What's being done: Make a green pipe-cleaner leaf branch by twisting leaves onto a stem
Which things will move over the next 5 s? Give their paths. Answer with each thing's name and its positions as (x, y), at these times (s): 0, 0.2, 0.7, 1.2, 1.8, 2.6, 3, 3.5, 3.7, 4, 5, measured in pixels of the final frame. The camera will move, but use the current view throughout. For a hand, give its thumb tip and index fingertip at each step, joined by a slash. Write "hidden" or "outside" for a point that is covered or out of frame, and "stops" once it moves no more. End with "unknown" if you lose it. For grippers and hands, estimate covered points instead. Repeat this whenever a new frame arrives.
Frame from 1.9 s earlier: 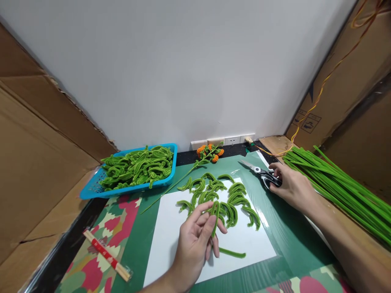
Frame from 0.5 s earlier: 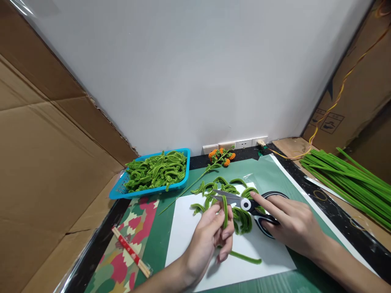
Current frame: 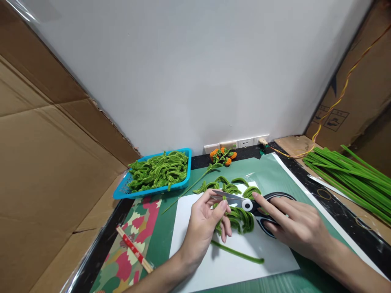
black and white scissors: (253, 207) (253, 206) (253, 210) (251, 213) (253, 216) (253, 219) (252, 219) (255, 220) (255, 217) (260, 207) (279, 174)
short green pipe-cleaner piece: (224, 203) (224, 201) (231, 207) (235, 210) (237, 212) (237, 214) (237, 213) (238, 213) (239, 210) (241, 213) (253, 240)
left hand: (229, 199)/(226, 200) (228, 198)/(227, 206) (235, 206)/(234, 211) (240, 209)/(239, 222) (242, 211)/(243, 223) (241, 213)/(243, 221) (239, 211)/(239, 222) (242, 212)/(241, 227) (242, 208)/(238, 216) (245, 212)/(240, 213) (253, 239)/(263, 242)
right hand: (268, 210)/(254, 192) (268, 210)/(255, 192) (268, 211)/(255, 197) (268, 218)/(253, 200) (270, 224)/(253, 204) (266, 224)/(253, 207) (269, 228)/(253, 209) (273, 230)/(256, 210) (273, 225)/(256, 208) (276, 214)/(262, 201) (288, 183)/(281, 172)

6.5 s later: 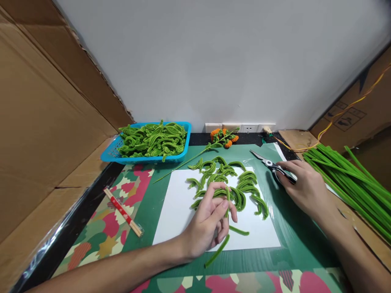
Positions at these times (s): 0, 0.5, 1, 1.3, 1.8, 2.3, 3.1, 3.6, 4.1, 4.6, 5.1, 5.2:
short green pipe-cleaner piece: (228, 202) (237, 208) (256, 189) (249, 196) (250, 204) (246, 210) (238, 205) (237, 207) (234, 215) (238, 216) (236, 206) (235, 205)
left hand: (230, 198)/(229, 193) (236, 211)/(237, 207) (238, 209)/(237, 194) (244, 217)/(236, 199) (248, 231)/(238, 194) (243, 214)/(239, 196) (240, 209)/(248, 210) (235, 201)/(236, 225) (235, 201)/(230, 220) (241, 206)/(232, 218) (235, 201)/(229, 216) (235, 201)/(229, 216)
right hand: (276, 172)/(274, 167) (238, 218)/(232, 216) (252, 193)/(249, 197) (247, 200)/(244, 193) (247, 200)/(248, 197) (244, 210)/(241, 204) (246, 210)/(240, 205) (244, 209)/(238, 206) (245, 213)/(242, 217) (248, 217)/(244, 224) (242, 210)/(239, 214) (241, 210)/(238, 214)

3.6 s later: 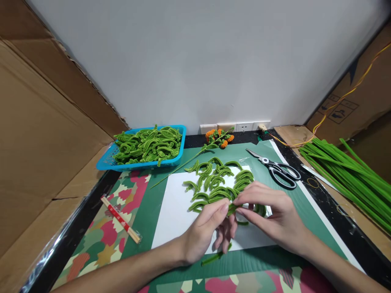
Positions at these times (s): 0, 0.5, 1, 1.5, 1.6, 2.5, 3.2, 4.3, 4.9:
short green pipe-cleaner piece: (232, 208) (230, 217) (235, 218) (233, 207) (232, 207) (231, 208) (229, 204) (222, 196) (228, 200)
left hand: (231, 202)/(234, 226) (231, 203)/(227, 222) (237, 208)/(229, 220) (231, 202)/(227, 217) (231, 202)/(226, 218) (227, 202)/(228, 213) (228, 198)/(225, 208) (230, 205)/(221, 202) (227, 201)/(228, 206)
right hand: (239, 210)/(233, 208) (241, 214)/(237, 218) (245, 218)/(241, 225) (238, 211)/(236, 215) (238, 211)/(235, 216) (243, 212)/(235, 218) (239, 206)/(236, 213) (241, 203)/(225, 199) (239, 202)/(228, 200)

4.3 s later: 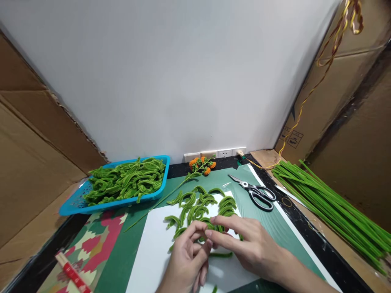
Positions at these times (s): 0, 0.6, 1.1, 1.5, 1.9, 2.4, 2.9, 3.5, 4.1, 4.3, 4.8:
short green pipe-cleaner piece: (208, 231) (214, 235) (216, 241) (216, 243) (217, 244) (215, 249) (210, 243) (218, 250) (217, 242) (218, 246) (221, 247)
left hand: (216, 241)/(208, 239) (213, 236)/(215, 243) (215, 239)/(216, 244) (219, 245)/(219, 245) (218, 244)/(215, 246) (220, 253)/(216, 251) (214, 242)/(213, 245) (219, 247)/(220, 249) (217, 239)/(215, 244) (218, 241)/(217, 245) (218, 249)/(219, 248)
right hand: (225, 237)/(209, 234) (224, 235)/(213, 235) (224, 240)/(218, 239) (229, 240)/(221, 242) (227, 240)/(222, 246) (217, 250)/(224, 251) (225, 247)/(214, 245) (226, 254)/(219, 258) (227, 247)/(219, 243) (227, 250)/(217, 250) (228, 251)/(220, 247)

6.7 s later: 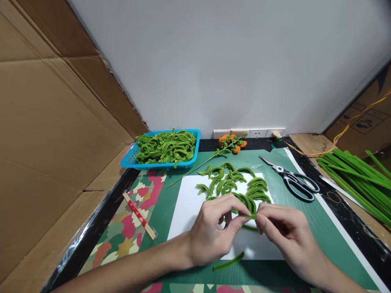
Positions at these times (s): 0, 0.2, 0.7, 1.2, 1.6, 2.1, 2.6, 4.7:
short green pipe-cleaner piece: (254, 216) (254, 217) (253, 215) (250, 215) (254, 220) (253, 235) (259, 232) (259, 234)
left hand: (248, 218)/(250, 220) (245, 219)/(253, 222) (253, 218)/(246, 222) (245, 220)/(243, 229) (246, 224)/(244, 234) (247, 236)/(246, 247) (251, 232)/(248, 237) outside
right hand: (257, 216)/(263, 239) (257, 209)/(265, 236) (259, 217)/(256, 227) (257, 220)/(251, 224) (257, 223)/(256, 234) (263, 238)/(264, 252) (264, 236)/(271, 252) outside

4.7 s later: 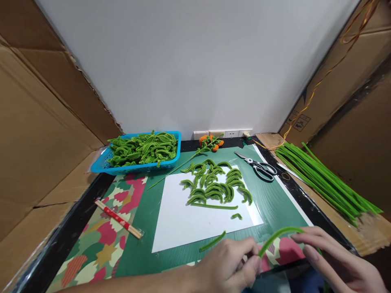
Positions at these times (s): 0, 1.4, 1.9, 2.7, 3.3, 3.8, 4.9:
long green pipe cleaner: (282, 231) (251, 196) (253, 208) (281, 225) (278, 227) stops
left hand: (269, 268)/(255, 275) (261, 250)/(255, 258) (260, 262)/(259, 278) (266, 261)/(257, 272) (265, 259)/(260, 270) (263, 254)/(254, 266) (259, 245)/(251, 262)
right hand: (303, 252)/(293, 243) (259, 217)/(265, 197) (264, 232)/(246, 213) (300, 215)/(280, 226) (303, 204)/(290, 203) (304, 204)/(290, 205) (311, 209)/(297, 210)

